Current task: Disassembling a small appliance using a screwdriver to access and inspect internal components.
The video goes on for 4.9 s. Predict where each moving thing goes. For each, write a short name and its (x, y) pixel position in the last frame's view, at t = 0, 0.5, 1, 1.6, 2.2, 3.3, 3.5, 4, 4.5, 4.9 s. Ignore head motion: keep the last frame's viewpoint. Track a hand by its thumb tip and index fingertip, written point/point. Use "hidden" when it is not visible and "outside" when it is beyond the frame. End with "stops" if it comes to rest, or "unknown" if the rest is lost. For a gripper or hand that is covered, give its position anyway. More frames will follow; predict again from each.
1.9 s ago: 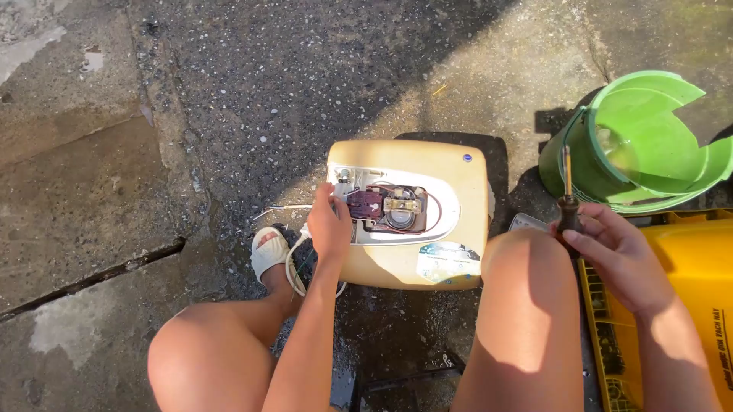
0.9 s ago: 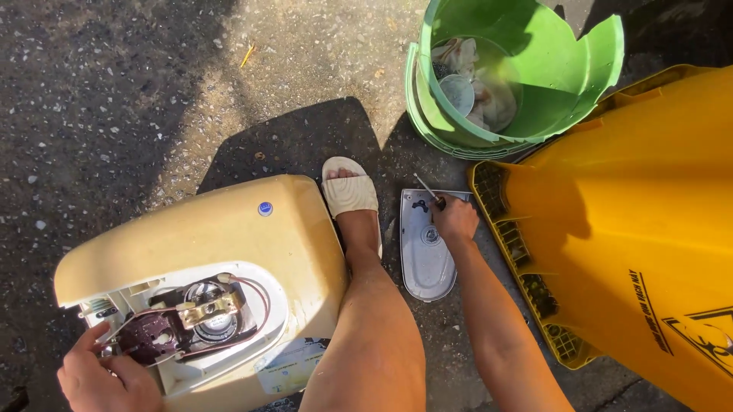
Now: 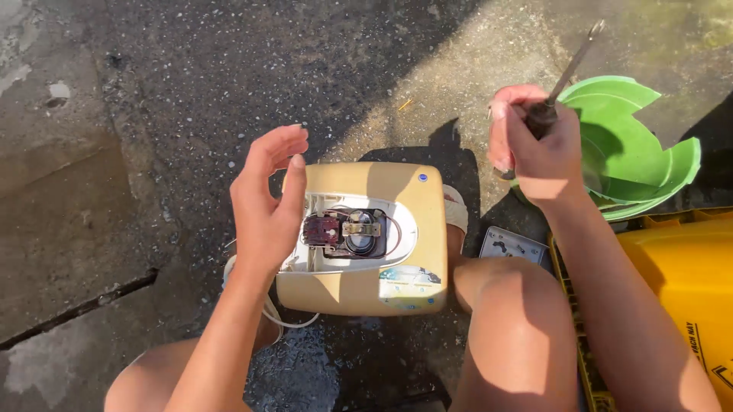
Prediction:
screwdriver with orange and black handle: (547, 105) (286, 169) (247, 184) (262, 193) (258, 176) (263, 185) (265, 178) (253, 179) stops
small metal screw: (490, 110) (247, 170) (174, 155) (186, 183) hidden hidden hidden hidden hidden hidden
left hand: (293, 159)/(296, 128) (243, 184)/(239, 167) (171, 164)/(188, 144) (172, 182)/(185, 177) (263, 206)/(263, 187) (265, 205)/(259, 171) (278, 197)/(259, 160) (273, 193)/(246, 155) (273, 197)/(252, 156) (275, 202)/(254, 155)
right hand: (498, 107)/(493, 108) (249, 176)/(252, 176) (262, 196)/(247, 164) (278, 203)/(265, 178) (266, 171)/(268, 137) (279, 177)/(267, 172) (278, 179)/(269, 160) (248, 189)/(290, 187) (255, 184)/(253, 172) (250, 183)/(258, 175)

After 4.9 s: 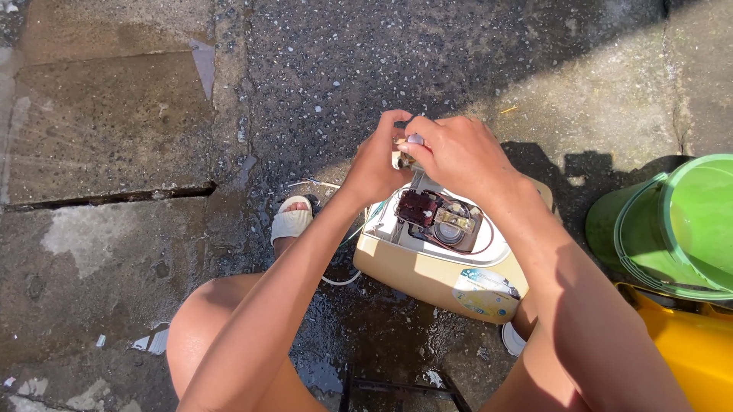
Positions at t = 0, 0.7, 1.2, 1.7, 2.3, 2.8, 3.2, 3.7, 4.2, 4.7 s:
screwdriver with orange and black handle: (413, 142) (415, 148) (413, 151) (415, 153) (412, 148) (412, 147) (409, 147) (408, 151) (405, 149) (407, 163)
left hand: (409, 171)/(409, 118) (415, 165)/(411, 122) (414, 170)/(413, 123) (419, 174)/(415, 126) (412, 168)/(412, 124) (418, 176)/(414, 129) (410, 169)/(406, 139) (413, 170)/(410, 137) (410, 171)/(410, 137) (344, 134)/(331, 83)
right hand: (409, 146)/(414, 140) (402, 155)/(417, 141) (405, 157)/(427, 148) (408, 161)/(427, 149) (404, 158)/(422, 143) (403, 154)/(428, 145) (404, 149)/(422, 152) (407, 157)/(414, 150) (396, 159)/(419, 147) (413, 153)/(427, 152)

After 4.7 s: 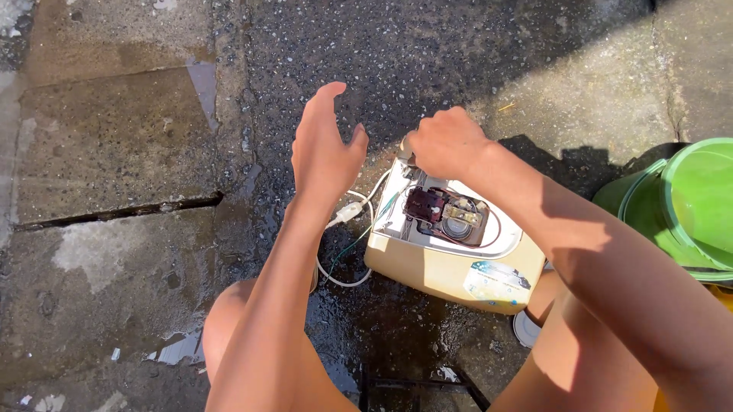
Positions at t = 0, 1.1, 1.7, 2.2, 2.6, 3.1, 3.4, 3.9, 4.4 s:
screwdriver with orange and black handle: (411, 158) hidden hidden hidden (413, 162) hidden hidden hidden (556, 199)
left hand: (353, 129)/(338, 82) (345, 131)/(339, 94) (354, 135)/(351, 108) (338, 142)/(339, 121) (339, 130)/(339, 109) (330, 134)/(331, 113) (330, 129)/(333, 110) (340, 162)/(336, 139) (395, 200)/(380, 194)
right hand: (416, 147)/(429, 147) (406, 154)/(421, 156) (405, 155)/(420, 144) (410, 160)/(412, 162) (442, 161)/(435, 145) (414, 167)/(421, 170) (402, 166)/(406, 166) (417, 161)/(420, 160) (560, 209)/(567, 214)

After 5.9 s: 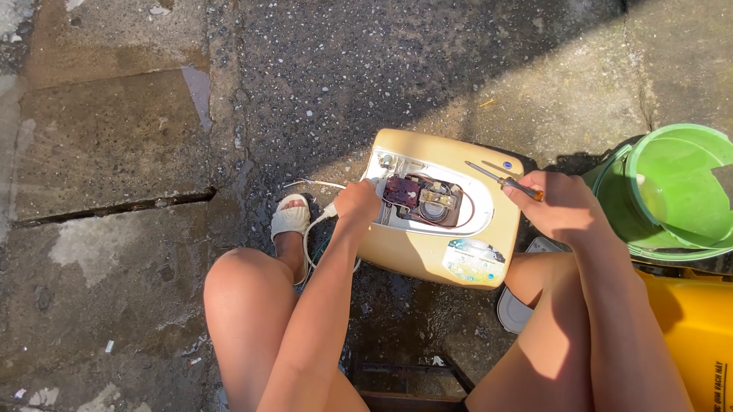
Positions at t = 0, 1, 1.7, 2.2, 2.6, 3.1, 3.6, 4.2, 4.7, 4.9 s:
screwdriver with orange and black handle: (506, 183) (529, 187) (496, 195) (495, 208) (505, 200) (496, 189) (455, 192) stops
thin green wire: (373, 195) (415, 244) (464, 222) (458, 225) (457, 233) (454, 233) (434, 232) stops
left hand: (367, 197)/(367, 195) (419, 241)/(418, 248) (441, 214)/(437, 216) (431, 191)/(436, 180) (438, 184)/(436, 183) (431, 188)/(433, 189) (404, 223)/(408, 194) (387, 206)/(392, 182) (383, 218)/(382, 197) (398, 283)/(406, 229)
right hand: (510, 189)/(522, 184) (531, 194)/(539, 194) (485, 204)/(488, 216) (481, 215)/(504, 224) (490, 212)/(504, 228) (489, 193)/(496, 206) (463, 203)/(463, 194) (461, 197)/(452, 188) stops

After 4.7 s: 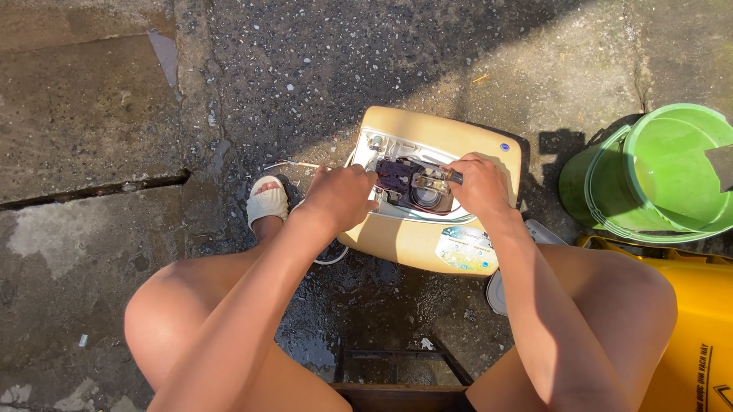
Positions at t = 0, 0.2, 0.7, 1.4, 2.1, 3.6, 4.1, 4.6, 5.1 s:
screwdriver with orange and black handle: (447, 174) (450, 172) (447, 173) (533, 156) (571, 337) (531, 236) (560, 251) (575, 254) (686, 119)
left hand: (374, 203)/(372, 179) (390, 271)/(398, 213) (381, 250)/(405, 213) (377, 256)/(405, 215) (384, 259)/(401, 218) unknown
right hand: (456, 183)/(446, 173) (456, 181)/(446, 171) (454, 179)/(445, 170) (525, 166)/(521, 175) (547, 334)/(545, 342) (526, 241)/(531, 239) (552, 250)/(552, 252) (566, 249)/(560, 254) (652, 124)/(648, 119)

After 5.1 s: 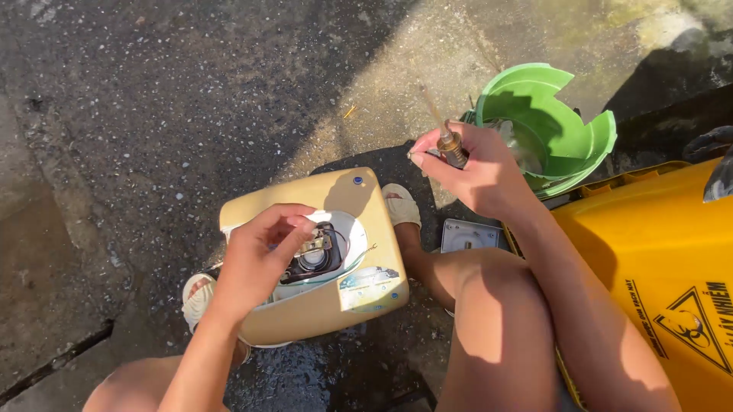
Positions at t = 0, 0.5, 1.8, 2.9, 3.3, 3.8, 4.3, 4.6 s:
screwdriver with orange and black handle: (448, 138) (279, 209) (309, 229) (293, 210) (310, 228) (305, 240) (301, 254) (325, 254)
small metal screw: (410, 154) (253, 233) (188, 264) (250, 244) (236, 226) (226, 241) (240, 251) (255, 264)
left hand: (307, 231)/(310, 214) (248, 237)/(251, 222) (176, 257)/(183, 255) (252, 246)/(249, 235) (233, 242)/(236, 220) (224, 249)/(230, 232) (232, 257)/(241, 247) (252, 271)/(254, 260)
right hand: (424, 153)/(421, 149) (261, 238)/(258, 221) (296, 253)/(299, 247) (300, 239)/(294, 205) (324, 237)/(312, 213) (323, 250)/(310, 227) (318, 259)/(302, 242) (344, 255)/(338, 245)

